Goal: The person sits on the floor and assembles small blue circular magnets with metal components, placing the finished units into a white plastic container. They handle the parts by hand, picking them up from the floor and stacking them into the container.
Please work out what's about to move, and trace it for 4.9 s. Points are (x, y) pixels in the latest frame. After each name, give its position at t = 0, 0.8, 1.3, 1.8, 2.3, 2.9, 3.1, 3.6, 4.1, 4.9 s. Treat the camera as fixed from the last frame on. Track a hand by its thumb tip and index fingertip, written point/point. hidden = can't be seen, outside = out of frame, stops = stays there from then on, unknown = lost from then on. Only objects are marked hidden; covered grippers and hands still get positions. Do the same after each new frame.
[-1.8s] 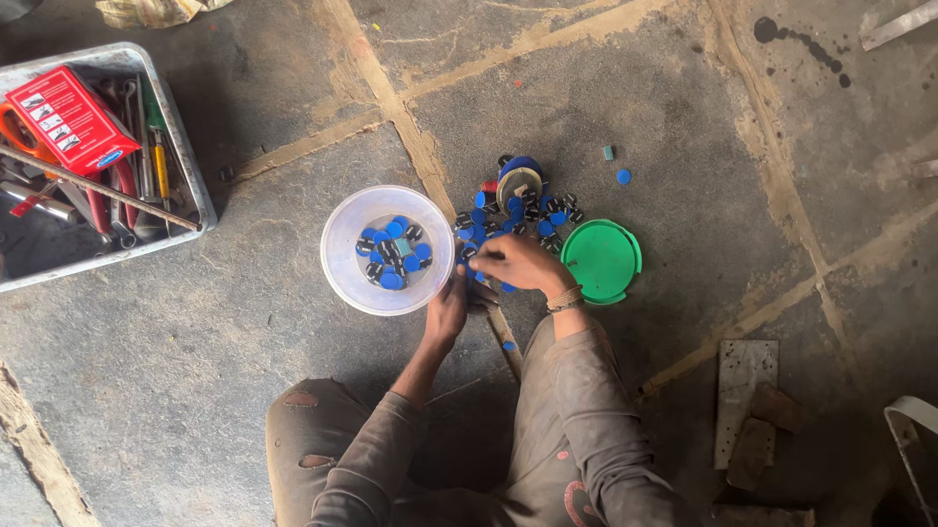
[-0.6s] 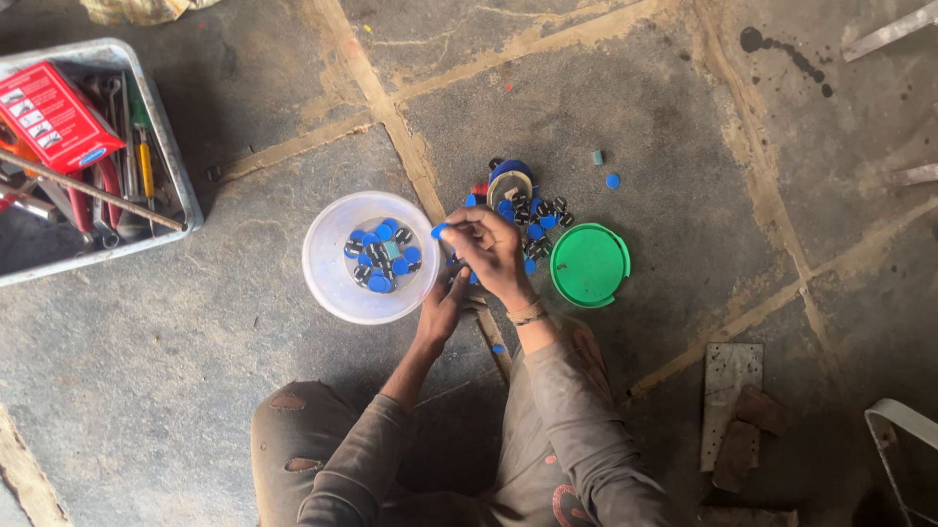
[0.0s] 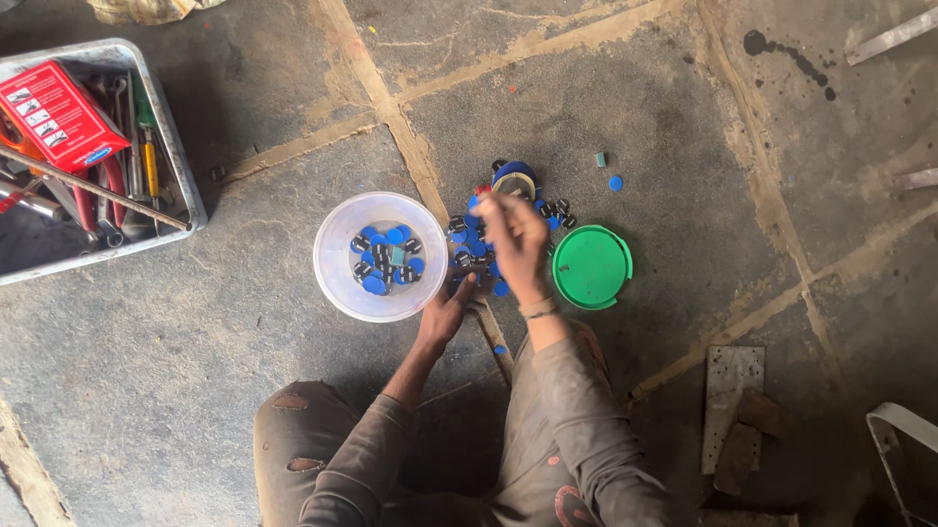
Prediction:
small blue disc: hidden hidden (503, 225) (501, 225) (479, 249) (478, 248) (479, 244) (477, 226) hidden hidden
right hand: (490, 206)/(482, 198) (510, 215)/(528, 181) (495, 228)/(514, 210) (500, 219)/(512, 215) (480, 257)/(477, 251) (480, 248)/(478, 245) (484, 244)/(481, 243) (480, 235)/(483, 225) (469, 218)/(464, 206) (456, 247)/(460, 208)

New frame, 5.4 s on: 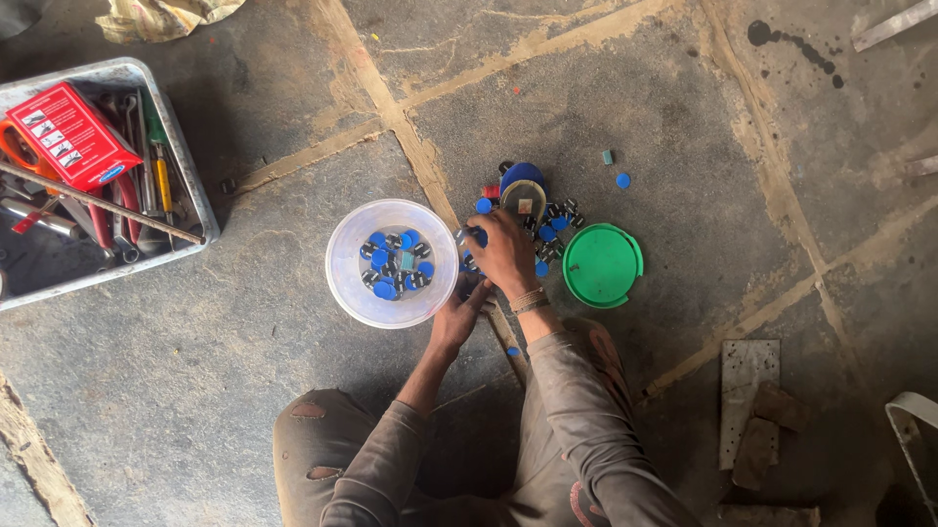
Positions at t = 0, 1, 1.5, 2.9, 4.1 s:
small blue disc: (463, 237) (470, 255) (479, 252) hidden hidden
left hand: (491, 278)/(490, 282) (472, 271)/(485, 277) (475, 270)/(482, 278) (486, 278)/(485, 289) (478, 273)/(480, 277)
right hand: (465, 232)/(469, 219) (471, 254)/(477, 257) (474, 260)/(480, 262) (463, 252)/(451, 243) (467, 251)/(475, 231)

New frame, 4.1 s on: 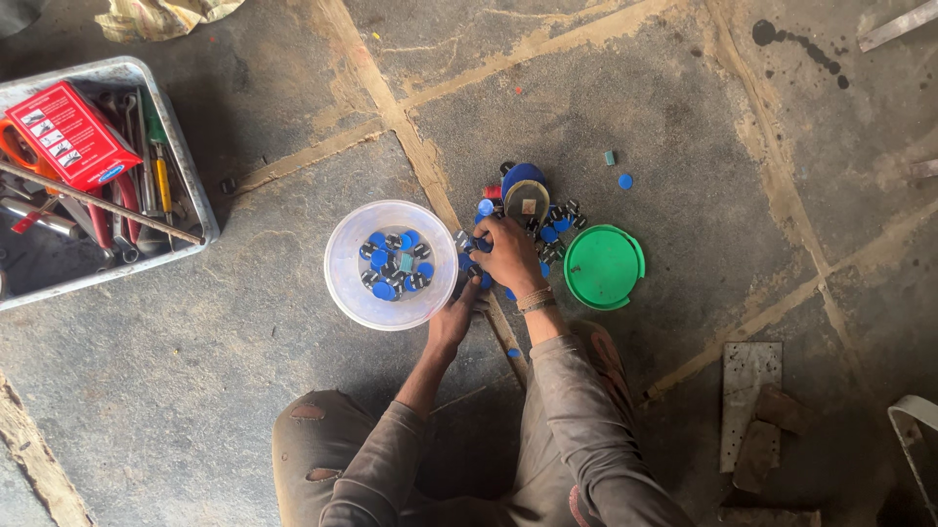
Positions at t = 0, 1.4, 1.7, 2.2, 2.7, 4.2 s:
small blue disc: (473, 243) (483, 250) (482, 248) (477, 263) (477, 255) (480, 264)
right hand: (468, 252)/(477, 232) (484, 258)/(479, 249) (484, 256)/(478, 248) (485, 265)/(481, 254) (486, 259)/(484, 247) (480, 276)/(484, 266)

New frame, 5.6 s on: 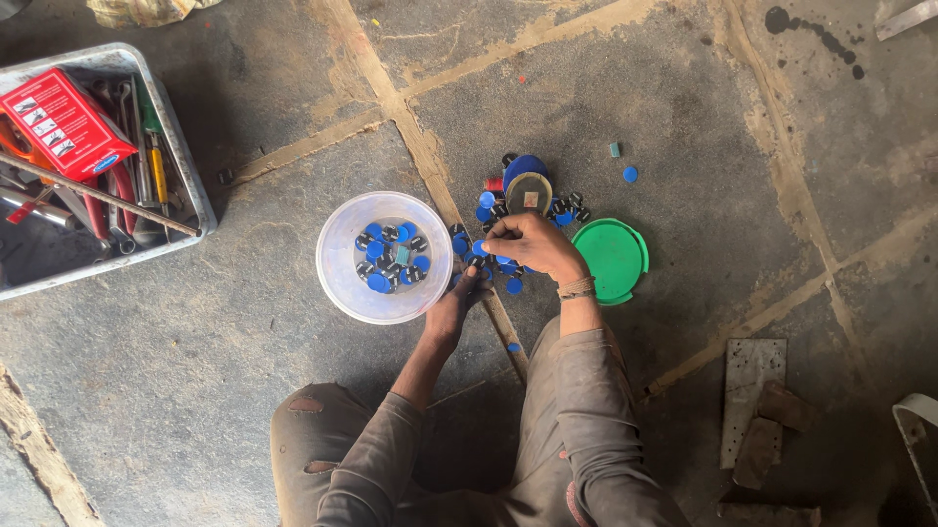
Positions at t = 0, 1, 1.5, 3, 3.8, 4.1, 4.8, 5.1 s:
left hand: (474, 266)/(478, 266) (482, 268)/(496, 263) (482, 266)/(486, 268) (459, 257)/(472, 253) (482, 261)/(489, 263) (487, 343)/(501, 314) (507, 345)/(511, 315) (513, 320)/(518, 304)
right hand: (485, 248)/(486, 246) (482, 244)/(483, 245) (484, 240)/(486, 236) (487, 258)/(478, 255) (504, 214)/(491, 209) (497, 210)/(489, 206) (464, 252)/(461, 226) (462, 252)/(465, 234)

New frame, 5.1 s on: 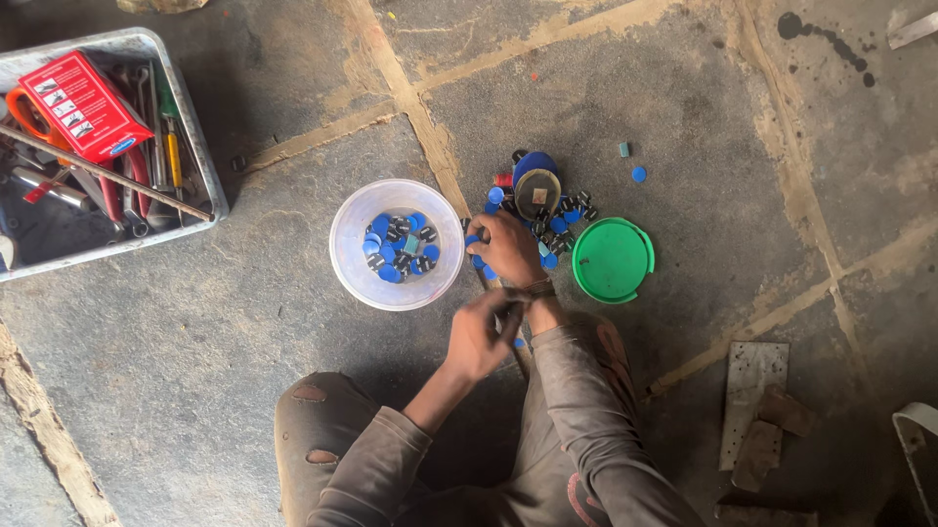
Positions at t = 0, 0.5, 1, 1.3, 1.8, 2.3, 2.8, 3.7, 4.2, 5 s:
small blue disc: (472, 240) (486, 236) (486, 243) (486, 243) (481, 251) (471, 217) hidden hidden hidden hidden
small blue disc: hidden hidden hidden hidden hidden hidden hidden (497, 224) (495, 227) (476, 253)
left hand: (517, 316)/(522, 300) (479, 263)/(479, 255) (474, 261)/(479, 262) (478, 262)/(480, 269) (479, 263)/(482, 263) (486, 278)/(464, 250) (479, 274)/(475, 249) (484, 259)/(479, 261) (475, 257)/(471, 258) (481, 257)/(484, 270)
right hand: (468, 248)/(472, 230) (479, 244)/(479, 240) (485, 237)/(478, 239) (478, 250)/(475, 251) (480, 252)/(479, 258) (480, 215)/(466, 200) (516, 199)/(513, 204) (497, 226)/(500, 230) (492, 225)/(493, 229) (479, 256)/(479, 251)

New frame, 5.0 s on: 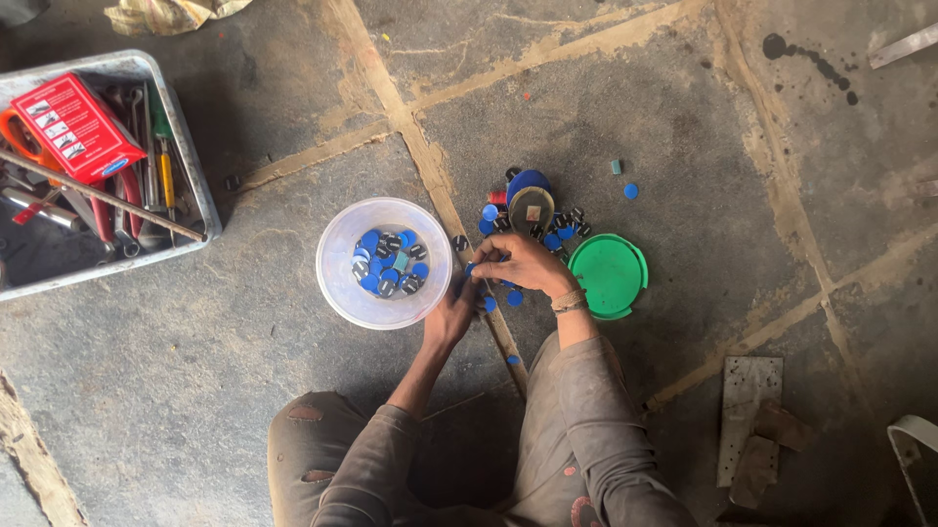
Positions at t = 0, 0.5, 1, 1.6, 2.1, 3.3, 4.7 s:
small blue disc: (460, 243) (460, 243) (461, 244) (470, 249) (470, 251) (469, 250) (479, 241)
right hand: (474, 273)/(474, 267) (474, 244)/(479, 235) (463, 250)/(463, 232) (463, 256)/(463, 237) (464, 259)/(472, 248) (461, 256)/(464, 245) (470, 248)/(470, 248)

